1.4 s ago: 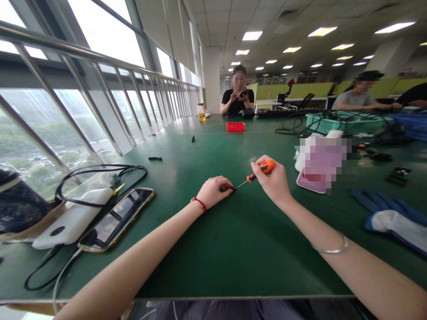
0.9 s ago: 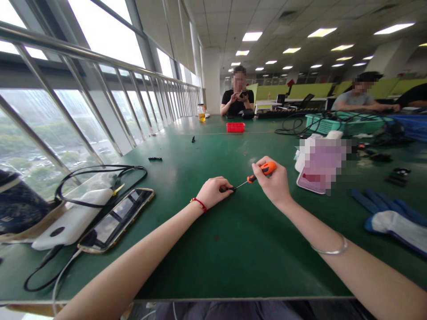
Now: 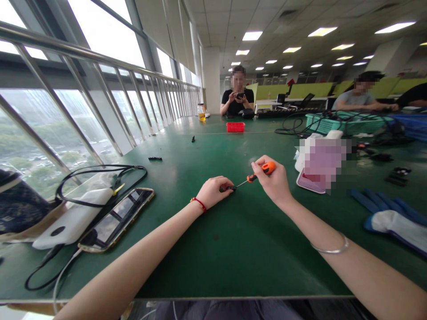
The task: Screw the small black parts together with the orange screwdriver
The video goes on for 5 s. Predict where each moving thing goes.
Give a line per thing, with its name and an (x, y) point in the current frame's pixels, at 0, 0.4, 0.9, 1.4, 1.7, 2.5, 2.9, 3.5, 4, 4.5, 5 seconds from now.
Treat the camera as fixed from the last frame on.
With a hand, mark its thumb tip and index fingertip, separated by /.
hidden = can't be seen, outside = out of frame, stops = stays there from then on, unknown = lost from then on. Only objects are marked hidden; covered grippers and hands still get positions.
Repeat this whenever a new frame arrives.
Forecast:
orange and black screwdriver: (260, 172) (261, 171) (260, 173) (259, 172) (259, 174) (259, 175) (259, 175) (253, 169) (253, 171) (258, 178) (255, 180)
right hand: (252, 165)/(258, 173) (253, 164)/(257, 165) (251, 167)/(254, 166) (251, 168)/(253, 164) (250, 167)/(253, 165) (250, 167)/(252, 167) (248, 168)/(250, 167) (250, 170)/(252, 158) (249, 172)/(252, 156) (251, 174)/(253, 182) (248, 176)/(250, 184)

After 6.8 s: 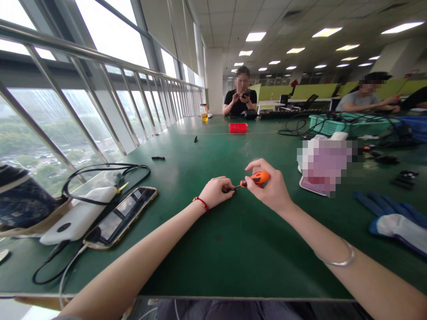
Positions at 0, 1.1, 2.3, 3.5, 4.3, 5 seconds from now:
orange and black screwdriver: (254, 180) (252, 188) (252, 187) (263, 178) (262, 178) (252, 169)
right hand: (246, 180)/(248, 174) (240, 186)/(241, 176) (241, 185)/(242, 176) (258, 173)/(260, 183) (257, 173)/(259, 182) (247, 173)/(246, 175)

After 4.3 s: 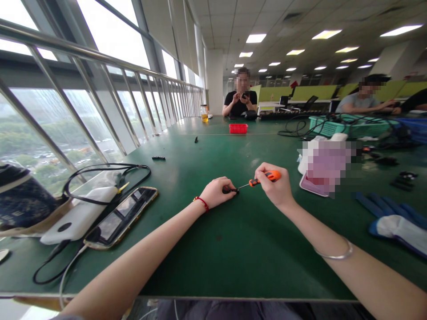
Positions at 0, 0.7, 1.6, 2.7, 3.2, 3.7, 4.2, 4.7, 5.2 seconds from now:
orange and black screwdriver: (263, 179) (253, 169) (242, 185) (241, 186) (242, 184) (244, 177) (247, 175) (253, 171) (251, 174)
small black plastic part: (229, 190) (229, 187) (237, 189) (234, 190) (236, 186) (238, 180) (240, 177) (242, 172) (243, 176)
left hand: (235, 194)/(234, 194) (235, 191)/(236, 190) (236, 192)/(235, 192) (231, 192)/(235, 193) (233, 186)/(234, 185) (234, 184)/(234, 182) (234, 183)/(239, 180) (240, 177)/(238, 170) (241, 178)/(240, 174)
right hand: (258, 173)/(260, 183) (247, 174)/(247, 175) (240, 193)/(238, 190) (238, 194)/(238, 191) (239, 192)/(239, 189) (241, 184)/(237, 182) (240, 182)/(239, 179) (248, 176)/(246, 176) (246, 179)/(244, 180)

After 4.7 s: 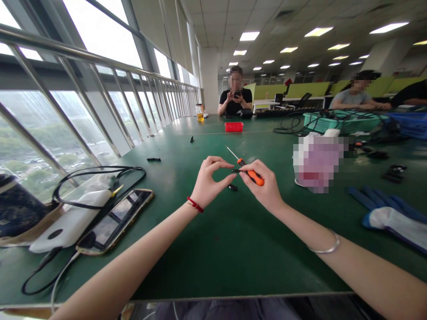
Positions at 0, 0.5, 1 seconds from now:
small black plastic part: (236, 171) (237, 174) (229, 183)
left hand: (235, 175)/(232, 168) (235, 176)/(235, 173) (232, 186)/(231, 185)

